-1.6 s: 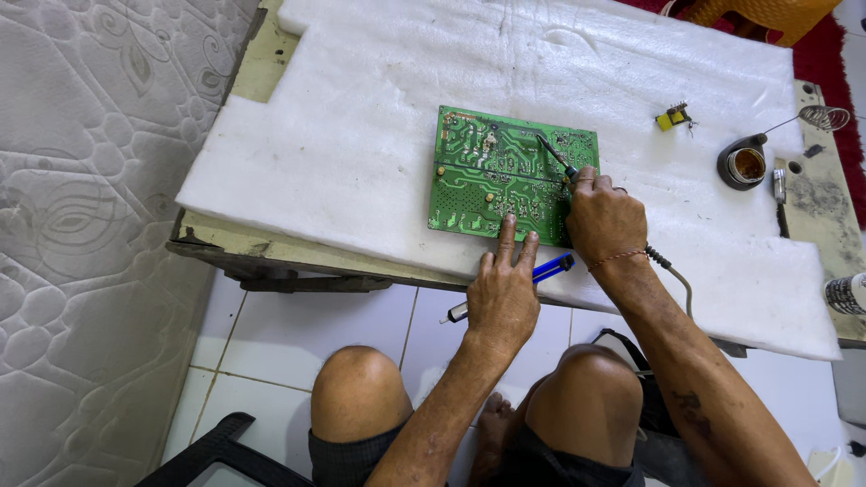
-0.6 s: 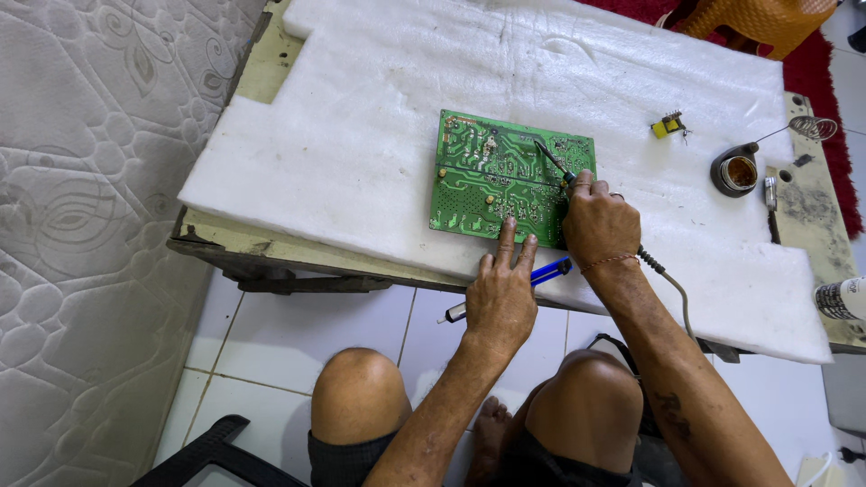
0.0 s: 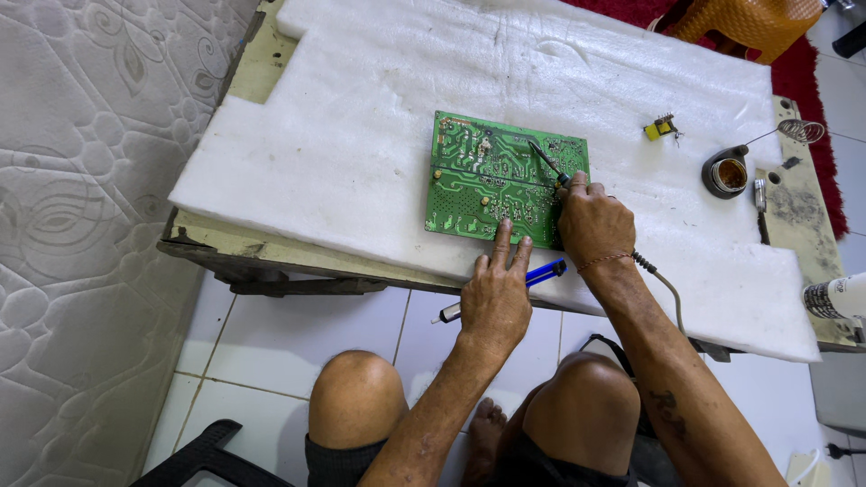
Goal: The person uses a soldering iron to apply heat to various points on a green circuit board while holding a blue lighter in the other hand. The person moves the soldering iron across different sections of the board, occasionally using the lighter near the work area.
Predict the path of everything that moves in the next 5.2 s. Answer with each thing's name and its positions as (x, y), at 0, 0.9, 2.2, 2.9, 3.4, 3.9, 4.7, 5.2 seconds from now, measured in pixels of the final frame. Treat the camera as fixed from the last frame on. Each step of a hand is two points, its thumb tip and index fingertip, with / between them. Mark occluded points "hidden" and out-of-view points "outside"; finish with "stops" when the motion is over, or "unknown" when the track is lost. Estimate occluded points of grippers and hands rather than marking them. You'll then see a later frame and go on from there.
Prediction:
gray soldering iron: (575, 191) (572, 186) (572, 180) (564, 185) (573, 188) (627, 174) (697, 266) (688, 211)
blue and silver desoldering pump: (506, 289) (506, 289) (505, 288) (505, 288) (504, 287) (515, 281) (526, 220) (552, 215)
left hand: (522, 289)/(526, 243) (518, 289)/(527, 243) (520, 289)/(527, 243) (520, 289)/(527, 243) (520, 288)/(527, 242) (560, 285)/(527, 249) (531, 167)/(552, 193) (597, 200)/(587, 202)
right hand: (561, 193)/(581, 175) (562, 185)/(576, 195) (569, 177)/(576, 189) (559, 178)/(567, 201) (564, 184)/(567, 205) (623, 167)/(609, 180) (696, 261)/(674, 278) (682, 225)/(683, 201)

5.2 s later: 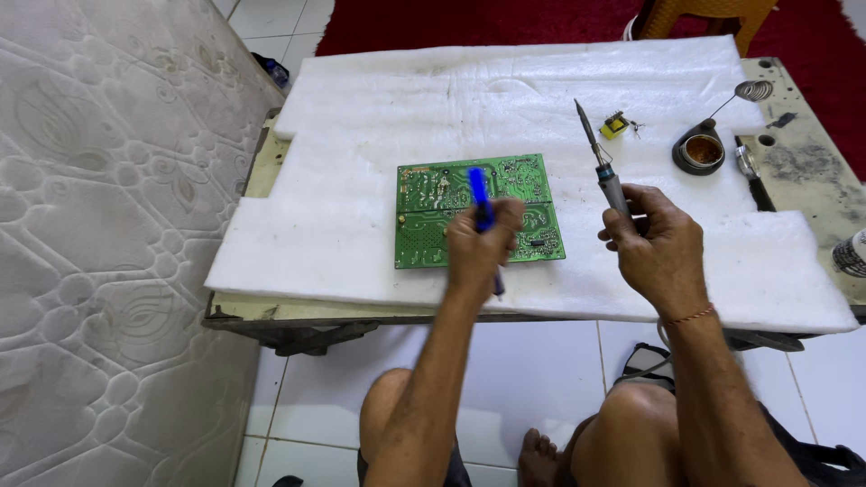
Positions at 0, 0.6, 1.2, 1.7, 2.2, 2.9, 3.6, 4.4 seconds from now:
gray soldering iron: (614, 198) (566, 207) (578, 200) (610, 149) (647, 93) (570, 172) (562, 181) (555, 187)
blue and silver desoldering pump: (486, 227) (542, 225) (532, 236) (422, 243) (385, 232) (400, 159) (411, 171) (430, 153)
left hand: (518, 206)/(517, 209) (581, 211)/(558, 248) (565, 216)/(564, 233) (422, 211)/(428, 207) (372, 202)/(389, 194) (407, 137)/(405, 143) (413, 155)/(412, 160) (442, 143)/(433, 150)
right hand: (610, 212)/(609, 189) (592, 296)/(605, 283) (631, 243)/(635, 223) unknown

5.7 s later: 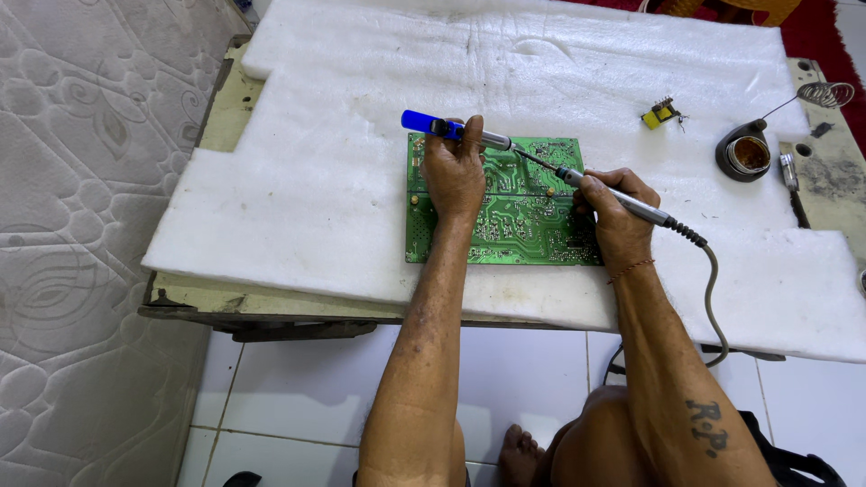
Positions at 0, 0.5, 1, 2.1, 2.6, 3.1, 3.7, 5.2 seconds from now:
gray soldering iron: (599, 191) (600, 189) (596, 191) (544, 220) (545, 220) (543, 220) (546, 225) (566, 216)
right hand: (582, 181)/(585, 179) (587, 180)/(590, 176) (582, 182)/(586, 178) (530, 215)/(535, 210) (531, 215)/(533, 205) (526, 216)/(527, 200) (531, 217)/(533, 204) (550, 210)/(559, 204)

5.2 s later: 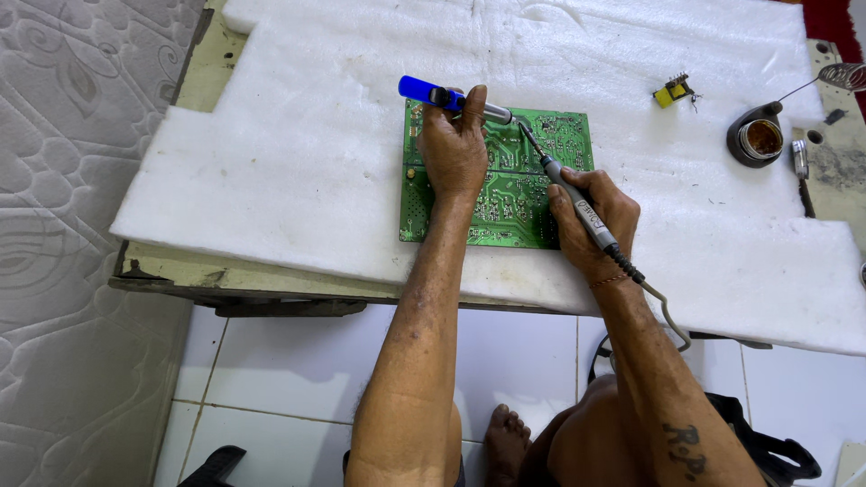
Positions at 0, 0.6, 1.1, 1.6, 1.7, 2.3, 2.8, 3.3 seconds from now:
gray soldering iron: (570, 193) (586, 185) (605, 180) stops
blue and silver desoldering pump: (456, 100) (454, 102) (453, 101) (458, 102) (459, 103) (459, 101) (464, 99) (477, 99)
left hand: (480, 92)/(465, 101) (478, 90)/(464, 103) (475, 90)/(462, 98) (476, 88)/(466, 94) (476, 89)/(469, 93) (479, 90)/(468, 96) (486, 90)/(479, 96) (502, 92)/(489, 100)
right hand: (553, 187)/(563, 181) (571, 176)/(574, 168) (591, 167)/(591, 167) (587, 167)/(588, 162) (586, 166)/(587, 164) (587, 165)/(588, 164) stops

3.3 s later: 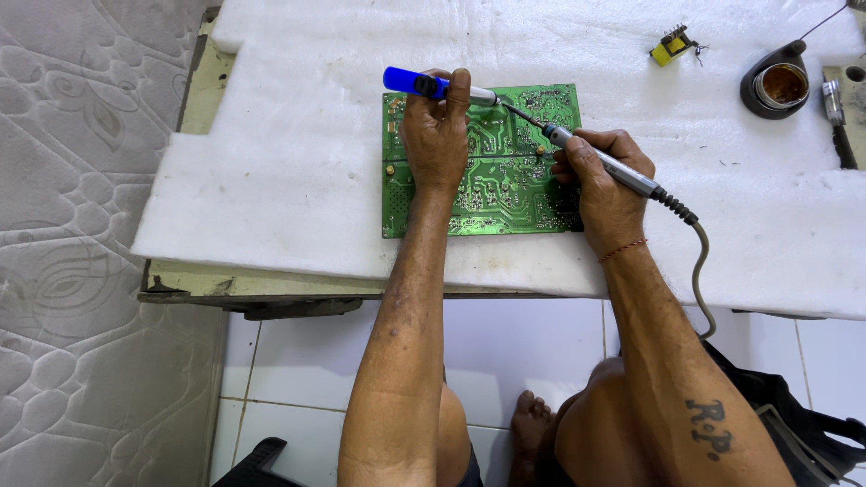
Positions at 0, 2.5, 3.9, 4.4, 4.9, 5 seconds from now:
gray soldering iron: (586, 152) (626, 167) (681, 205) (672, 206) (656, 179) (637, 174)
blue and silver desoldering pump: (441, 88) hidden hidden hidden outside outside
right hand: (572, 140)/(573, 141) (598, 157)/(613, 147) (653, 185)/(663, 184) (644, 192)/(654, 196) (646, 154)/(649, 168) (633, 153)/(632, 159)

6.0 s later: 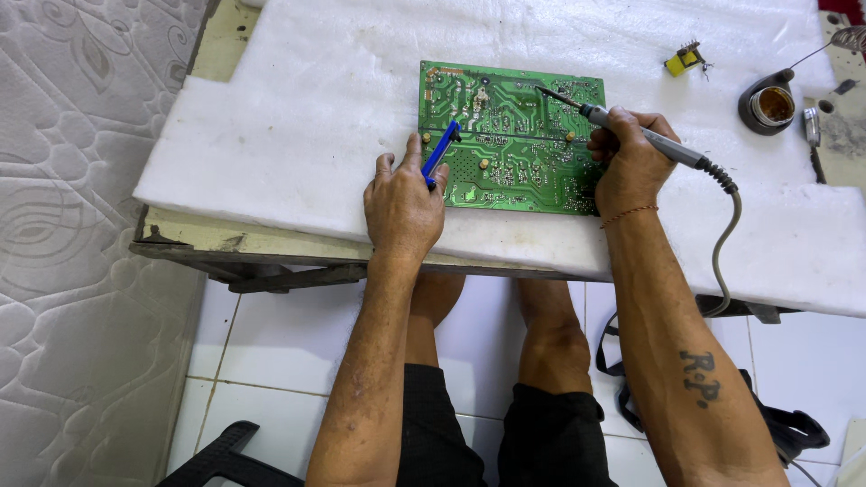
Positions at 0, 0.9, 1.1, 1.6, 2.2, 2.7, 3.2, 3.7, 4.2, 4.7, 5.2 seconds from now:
gray soldering iron: (628, 129) (614, 135) (615, 136) (616, 138) (616, 140) (616, 139) (620, 143) (618, 137) stops
right hand: (613, 106)/(617, 117) (595, 119)/(600, 121) (596, 119)/(601, 122) (595, 120)/(601, 124) (595, 121)/(602, 124) (597, 123)/(603, 126) (602, 121)/(607, 125) (601, 119)/(606, 123) (600, 122)/(605, 126) (596, 118)/(602, 123) (593, 121)/(599, 126)

